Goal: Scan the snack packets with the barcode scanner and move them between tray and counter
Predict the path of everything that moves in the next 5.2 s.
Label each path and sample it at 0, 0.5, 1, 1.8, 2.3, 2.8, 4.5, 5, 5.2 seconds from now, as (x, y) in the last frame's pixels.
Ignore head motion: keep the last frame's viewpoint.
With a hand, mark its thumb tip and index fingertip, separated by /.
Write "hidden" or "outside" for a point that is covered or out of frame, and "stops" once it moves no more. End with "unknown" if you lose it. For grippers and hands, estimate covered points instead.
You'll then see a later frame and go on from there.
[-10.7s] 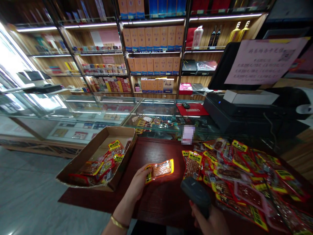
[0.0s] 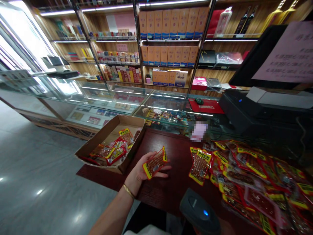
dark handheld barcode scanner: hidden hidden (194, 200) (193, 201) (205, 202) (217, 204) (208, 195) stops
yellow-edged snack stick packet: (155, 163) (157, 165) (159, 167) (163, 167) (163, 165) (163, 159) hidden hidden hidden
left hand: (156, 154)/(166, 156) (158, 154)/(168, 159) (161, 157)/(170, 160) (164, 159)/(174, 162) (164, 159)/(173, 161) (159, 148)/(170, 152) unknown

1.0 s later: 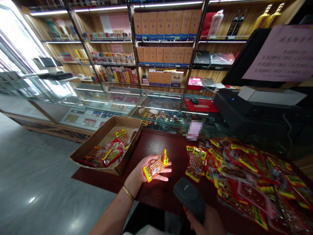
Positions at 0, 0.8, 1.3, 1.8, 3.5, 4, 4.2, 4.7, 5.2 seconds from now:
dark handheld barcode scanner: (190, 197) (189, 198) (200, 199) (212, 199) (204, 192) (203, 192) (203, 192) (202, 192) (198, 191)
yellow-edged snack stick packet: (156, 166) (160, 167) (160, 165) (159, 159) hidden hidden hidden hidden hidden
small clear packet with dark snack: hidden hidden hidden hidden hidden hidden (110, 144) (162, 152) (159, 158)
left hand: (157, 157)/(167, 160) (161, 158)/(170, 161) (161, 158)/(170, 160) (155, 148)/(166, 152) unknown

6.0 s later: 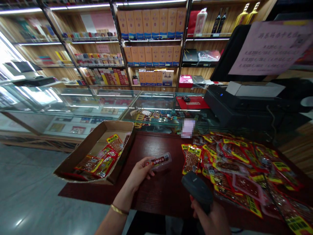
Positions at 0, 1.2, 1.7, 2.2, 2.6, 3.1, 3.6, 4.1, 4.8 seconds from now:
dark handheld barcode scanner: (198, 191) (205, 188) (203, 187) (202, 187) (200, 187) (200, 187) (193, 179) (192, 176) (208, 185)
small clear packet with dark snack: (160, 161) (217, 140) (217, 140) (217, 140) (217, 140) (217, 140) (217, 140) (217, 140) hidden
yellow-edged snack stick packet: (116, 142) (116, 142) (110, 144) (143, 133) (161, 158) (156, 159) (161, 161) (164, 163) (222, 137)
left hand: (156, 163)/(155, 160) (117, 141)/(117, 137) (113, 138)/(112, 136) (133, 130)/(136, 126) (155, 157)/(156, 155) (151, 158)/(153, 157) (155, 161)/(157, 160) (157, 161)/(158, 159) (219, 133)/(222, 130)
right hand: (190, 197)/(190, 206) (197, 194)/(196, 199) unknown

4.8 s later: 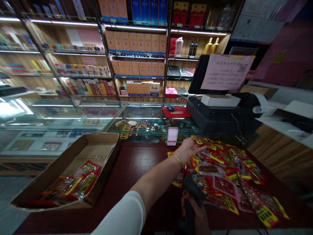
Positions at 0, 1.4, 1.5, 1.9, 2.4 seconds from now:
dark handheld barcode scanner: (193, 191) (191, 192) (191, 192) (189, 193) (180, 199)
yellow-edged orange snack packet: (63, 186) (73, 158) (94, 154) (146, 170) (144, 179)
left hand: (199, 139)/(202, 136) (74, 162)/(78, 158) (91, 159)/(95, 154) (142, 177)/(147, 167) (139, 187)/(145, 173)

